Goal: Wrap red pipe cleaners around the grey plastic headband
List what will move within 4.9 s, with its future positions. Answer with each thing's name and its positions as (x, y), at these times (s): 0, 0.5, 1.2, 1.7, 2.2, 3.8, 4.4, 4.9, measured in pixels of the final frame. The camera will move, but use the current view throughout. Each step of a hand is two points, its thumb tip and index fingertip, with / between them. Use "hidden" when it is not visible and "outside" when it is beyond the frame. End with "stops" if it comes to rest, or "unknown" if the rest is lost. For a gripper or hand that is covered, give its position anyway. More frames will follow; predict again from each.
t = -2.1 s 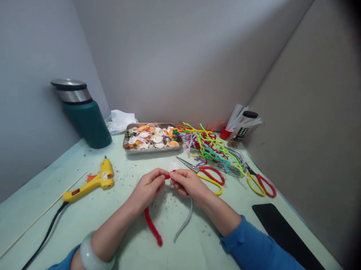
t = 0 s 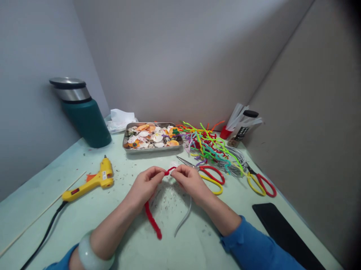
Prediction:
grey plastic headband partly wrapped in red: (168, 175) (169, 178) (177, 182) (177, 182) (170, 174) (166, 173) (164, 176) (170, 182)
red pipe cleaner: (170, 170) (170, 169) (174, 175) (178, 173) (167, 174) (167, 190) (167, 180) (171, 177)
left hand: (167, 172)/(166, 174) (168, 173)/(165, 179) (174, 178)/(169, 184) (174, 181)/(173, 179) (166, 171)/(164, 175) (165, 173)/(161, 180) (166, 175)/(164, 180) (170, 180)/(170, 187)
right hand: (171, 173)/(174, 177) (170, 174)/(172, 179) (172, 169)/(178, 182) (168, 178)/(176, 187) (171, 169)/(170, 184) (171, 176)/(169, 182) (169, 183)/(169, 186) (175, 173)/(175, 179)

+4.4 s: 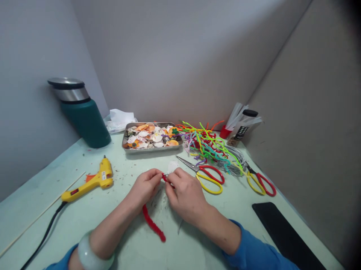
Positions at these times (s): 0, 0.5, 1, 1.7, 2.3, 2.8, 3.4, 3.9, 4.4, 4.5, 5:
grey plastic headband partly wrapped in red: (164, 175) (170, 182) (175, 181) (171, 175) (169, 172) (165, 170) (165, 170) (170, 188) (173, 188) stops
red pipe cleaner: (166, 180) (170, 177) (171, 179) (173, 179) (174, 181) (169, 178) (168, 178) (171, 173) (172, 171) (172, 171) (170, 176)
left hand: (166, 175)/(164, 180) (169, 179)/(169, 186) (170, 179)/(170, 186) (167, 172)/(166, 175) (165, 169)/(162, 173) (160, 169)/(159, 174) (160, 170)/(158, 174) (166, 177)/(165, 182) (170, 179)/(170, 179) stops
right hand: (168, 183)/(168, 185) (175, 172)/(174, 179) (173, 175)/(175, 181) (171, 173)/(173, 180) (171, 175)/(167, 185) (176, 168)/(174, 170) (170, 179)/(168, 178) (174, 171)/(173, 174) (172, 174)/(172, 178) (172, 174)/(171, 178) (171, 172)/(173, 175)

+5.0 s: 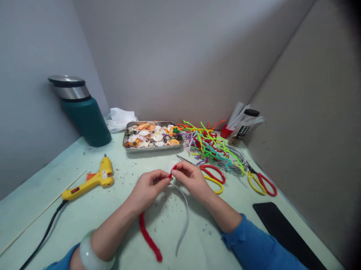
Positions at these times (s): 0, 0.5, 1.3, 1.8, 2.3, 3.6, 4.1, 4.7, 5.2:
grey plastic headband partly wrapped in red: (174, 186) (175, 188) (174, 188) (173, 189) (175, 187) (168, 176) (168, 179) (176, 178) (171, 180)
red pipe cleaner: (171, 175) (174, 176) (172, 176) (172, 171) (176, 171) (178, 169) (175, 173) (181, 167) (179, 172)
right hand: (172, 172)/(174, 174) (169, 178)/(169, 182) (174, 174)/(173, 177) (173, 173)/(172, 174) (172, 175)/(173, 177) (176, 171)/(177, 177) (170, 179)/(172, 183) (175, 171)/(177, 176) (173, 177)/(174, 181)

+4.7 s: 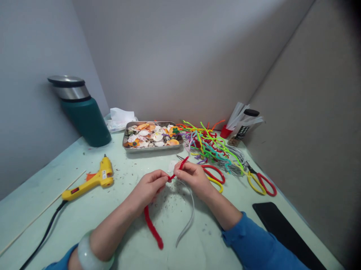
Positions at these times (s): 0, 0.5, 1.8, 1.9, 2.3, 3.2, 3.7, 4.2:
grey plastic headband partly wrapped in red: (175, 178) (171, 180) (176, 184) (176, 184) (177, 181) (172, 175) (172, 173) (169, 170)
red pipe cleaner: (180, 167) (179, 172) (178, 169) (177, 169) (177, 170) (170, 176) (171, 183) (165, 178)
left hand: (170, 176)/(169, 182) (171, 176)/(167, 182) (174, 177)/(167, 185) (174, 177)/(167, 185) (175, 182)/(170, 182) (167, 171)/(165, 178) (168, 172)/(164, 177) (165, 169)/(160, 176)
right hand: (175, 171)/(177, 176) (172, 177)/(174, 182) (172, 173)/(176, 180) (172, 172)/(177, 179) (170, 174)/(176, 182) (173, 170)/(169, 174) (169, 182)/(171, 188) (166, 183)/(168, 188)

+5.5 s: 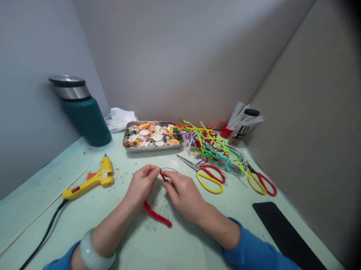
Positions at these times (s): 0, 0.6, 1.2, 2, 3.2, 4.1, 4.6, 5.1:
grey plastic headband partly wrapped in red: (167, 168) (168, 171) (167, 176) (175, 181) (171, 172) stops
red pipe cleaner: (164, 178) (164, 177) (168, 173) (169, 180) (166, 176) (168, 178) (172, 182) (171, 183)
left hand: (164, 168)/(159, 174) (166, 169)/(161, 176) (167, 173)/(164, 178) (174, 179)/(173, 177) (167, 170)/(164, 178) stops
right hand: (166, 185)/(159, 177) (168, 185)/(168, 188) (175, 171)/(172, 173) (171, 181)/(172, 186) (168, 179)/(167, 187) (167, 175)/(169, 179) (168, 177)/(173, 182) (168, 178)/(173, 184)

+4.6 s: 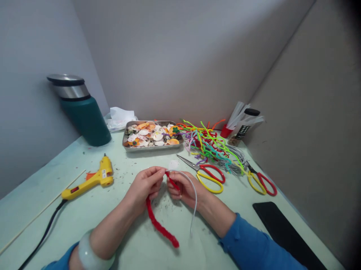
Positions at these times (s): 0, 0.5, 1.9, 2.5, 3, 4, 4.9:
grey plastic headband partly wrapped in red: (172, 171) (172, 172) (170, 180) (177, 180) (174, 176) (168, 163) (169, 164)
red pipe cleaner: (172, 182) (171, 183) (172, 173) (172, 177) (168, 175) stops
left hand: (168, 170)/(166, 174) (167, 171)/(165, 176) (170, 175)/(168, 182) (173, 179)/(172, 174) (171, 175)/(170, 179) (164, 167)/(162, 172) (164, 170)/(159, 177)
right hand: (169, 177)/(174, 182) (168, 178)/(173, 184) (178, 168)/(178, 171) (172, 173)/(174, 177) (168, 178)/(172, 184) (169, 176)/(169, 177) (170, 175)/(170, 175)

